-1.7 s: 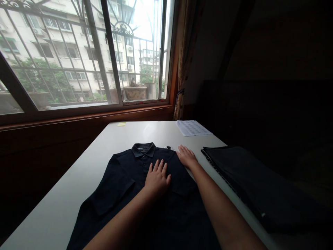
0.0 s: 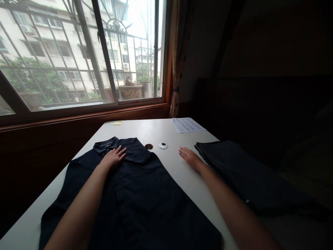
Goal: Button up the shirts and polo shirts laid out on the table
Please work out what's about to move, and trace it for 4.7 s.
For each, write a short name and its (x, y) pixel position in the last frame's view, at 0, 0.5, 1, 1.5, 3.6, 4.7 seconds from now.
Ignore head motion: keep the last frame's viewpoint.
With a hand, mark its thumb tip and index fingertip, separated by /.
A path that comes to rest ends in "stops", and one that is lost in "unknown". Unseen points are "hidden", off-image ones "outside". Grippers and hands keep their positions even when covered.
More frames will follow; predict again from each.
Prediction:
navy blue polo shirt: (124, 196) (124, 196) (122, 194) (122, 196) (140, 196) (147, 192)
left hand: (125, 155)/(126, 148) (126, 154)/(126, 148) (95, 153)/(97, 152) (89, 168)/(92, 161) (51, 195)/(56, 190) (105, 148)/(105, 146)
right hand: (180, 153)/(178, 150) (179, 192)/(177, 182) (196, 222)/(196, 214) (196, 222)/(185, 194) (195, 161)/(191, 154) (190, 153)/(189, 149)

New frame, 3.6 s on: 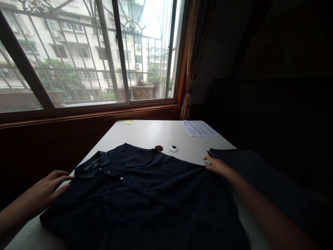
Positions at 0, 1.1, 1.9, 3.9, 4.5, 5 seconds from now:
navy blue polo shirt: (148, 198) (155, 194) (158, 187) hidden hidden (156, 193)
left hand: (70, 186)/(73, 181) (117, 146)/(117, 144) (119, 139)/(117, 139) unknown
right hand: (208, 168)/(203, 160) (202, 159)/(201, 155) (197, 149)/(196, 145) unknown

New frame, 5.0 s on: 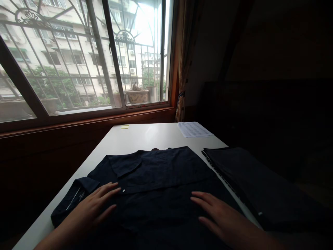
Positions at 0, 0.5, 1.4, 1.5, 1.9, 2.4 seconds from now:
left hand: (113, 206)/(120, 190) (146, 161)/(144, 153) unknown
right hand: (201, 217)/(191, 199) (148, 165)/(151, 156) (185, 152)/(188, 146) (185, 150)/(189, 144) (164, 160)/(166, 152) (184, 153)/(188, 148)

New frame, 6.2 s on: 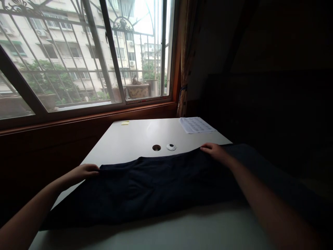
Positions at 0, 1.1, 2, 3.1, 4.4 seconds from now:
navy blue polo shirt: (156, 189) (157, 184) (156, 179) (148, 181) (147, 183)
left hand: (105, 171)/(100, 172) (128, 158)/(125, 160) (144, 154)/(145, 151) (156, 198)/(161, 184) (137, 173)/(137, 162)
right hand: (201, 149)/(201, 150) (196, 153)/(196, 154) (195, 150)/(193, 147) (165, 184)/(162, 169) (150, 171)/(151, 159)

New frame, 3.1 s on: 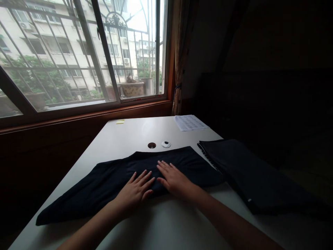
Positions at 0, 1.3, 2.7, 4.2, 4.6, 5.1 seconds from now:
left hand: (151, 193)/(156, 179) (132, 171)/(132, 159) (144, 175)/(147, 163) (120, 193)/(126, 178) (112, 187)/(116, 173) (125, 174)/(127, 162)
right hand: (159, 179)/(157, 166) (145, 168)/(146, 157) (166, 164)/(165, 155) (191, 174)/(192, 165) (192, 170)/(195, 159) (173, 161)/(175, 151)

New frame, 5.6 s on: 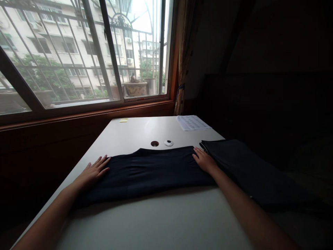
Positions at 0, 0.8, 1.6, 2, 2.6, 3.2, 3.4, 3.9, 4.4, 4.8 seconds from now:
navy blue polo shirt: (146, 176) (145, 174) (130, 177) (118, 181) (124, 182) (154, 180) (155, 181) (155, 182) (155, 182) (156, 176)
left hand: (107, 167)/(110, 158) (68, 195)/(73, 181) (67, 196)/(71, 185) (67, 196)/(72, 185) (75, 199)/(78, 187) (127, 188)/(133, 183) (142, 167)/(143, 164) (146, 164)/(144, 163) (144, 167)/(142, 163) (140, 136)/(139, 134)
right hand: (194, 155)/(194, 149) (202, 163)/(204, 161) (148, 146)/(148, 146) (117, 201)/(118, 186) (168, 181)/(160, 174) (192, 166)/(185, 159) (186, 184)/(177, 182) (182, 205)/(177, 199) (184, 197)/(182, 200) (189, 164)/(186, 161)

